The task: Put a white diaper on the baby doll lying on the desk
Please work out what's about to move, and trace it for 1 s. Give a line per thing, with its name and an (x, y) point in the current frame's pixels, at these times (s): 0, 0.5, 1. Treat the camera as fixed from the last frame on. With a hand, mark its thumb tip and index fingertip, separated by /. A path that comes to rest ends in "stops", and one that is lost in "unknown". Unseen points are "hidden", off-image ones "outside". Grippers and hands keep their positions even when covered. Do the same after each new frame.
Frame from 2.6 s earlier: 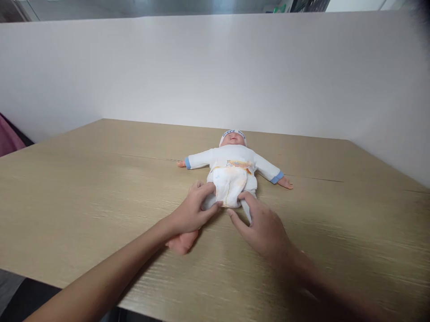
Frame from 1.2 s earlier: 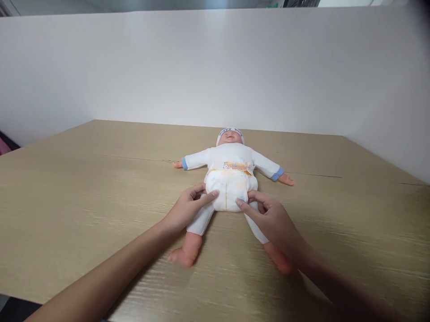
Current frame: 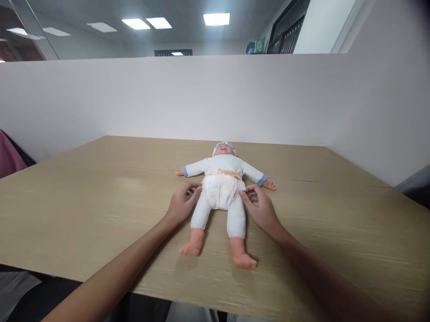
left hand: (201, 187)/(201, 188) (197, 175)/(195, 176) (202, 172)/(197, 165)
right hand: (242, 192)/(245, 193) (246, 189)/(248, 193) (248, 174)/(252, 166)

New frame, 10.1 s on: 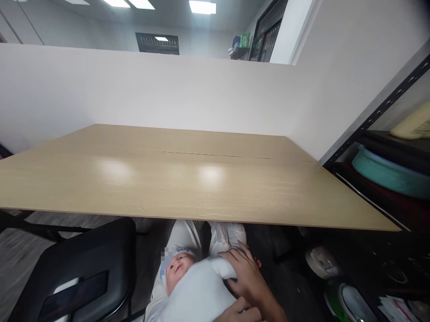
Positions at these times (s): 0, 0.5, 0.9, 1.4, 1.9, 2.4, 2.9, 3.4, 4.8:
baby doll in white outfit: (202, 295) (190, 294) (195, 293) (217, 227) (214, 210) (209, 182) (208, 161) (208, 158) (207, 154)
right hand: (232, 279)/(219, 260) (210, 262)/(202, 259) (234, 248)/(217, 237) (249, 202)/(242, 195) (241, 196)/(238, 192) (231, 177)/(233, 175) (225, 159)/(226, 158) (228, 160)/(228, 155) (243, 162)/(243, 164)

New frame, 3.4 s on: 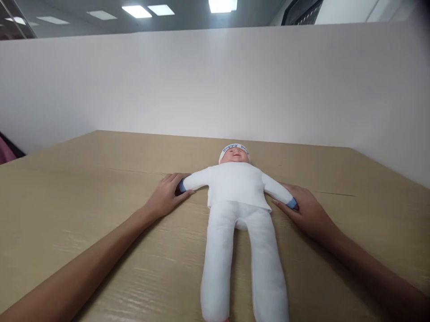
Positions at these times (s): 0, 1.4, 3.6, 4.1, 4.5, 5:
left hand: (195, 190)/(193, 177) (176, 180)/(178, 183) unknown
right hand: (275, 199)/(271, 187) (304, 204)/(299, 202) unknown

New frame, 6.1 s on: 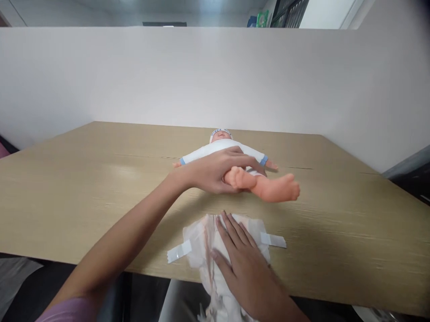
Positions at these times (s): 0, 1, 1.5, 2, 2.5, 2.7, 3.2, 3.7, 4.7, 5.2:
baby doll in white outfit: (222, 157) (237, 154) (222, 159) (222, 164) (222, 164) (222, 154) stops
white diaper with orange print: (220, 258) (224, 232) (227, 214) (227, 214) (227, 214) (225, 211) (226, 189) (223, 163) (219, 165) (224, 165)
left hand: (245, 187)/(266, 180) (235, 168)/(255, 153) (235, 199)/(250, 186) (189, 216)/(211, 206) (187, 212)/(212, 210) (203, 231)/(213, 213) (209, 182)/(212, 183) (217, 145)/(210, 152) (212, 147)/(208, 158) (219, 140)/(216, 145)

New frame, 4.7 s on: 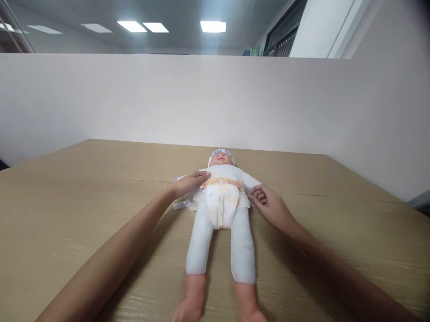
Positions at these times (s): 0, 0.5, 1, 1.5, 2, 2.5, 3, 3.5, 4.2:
white diaper with orange print: (222, 202) (228, 202) (229, 210) (225, 213) (229, 209) (230, 208) (228, 208) (225, 208) (224, 206)
left hand: (213, 174)/(208, 185) (221, 167)/(217, 171) (253, 198)/(245, 192) (251, 202)/(245, 189) (250, 198)/(249, 177) (243, 184)/(249, 177) (239, 185)/(248, 179) (236, 184)/(247, 181) (184, 190)/(184, 189)
right hand: (249, 196)/(250, 195) (251, 202)/(259, 204) (258, 194)/(260, 204) (253, 189)/(258, 201) (245, 185)/(248, 195) (247, 185)/(248, 196) (243, 187)/(241, 195) (247, 202)/(241, 192) (246, 203)/(237, 191)

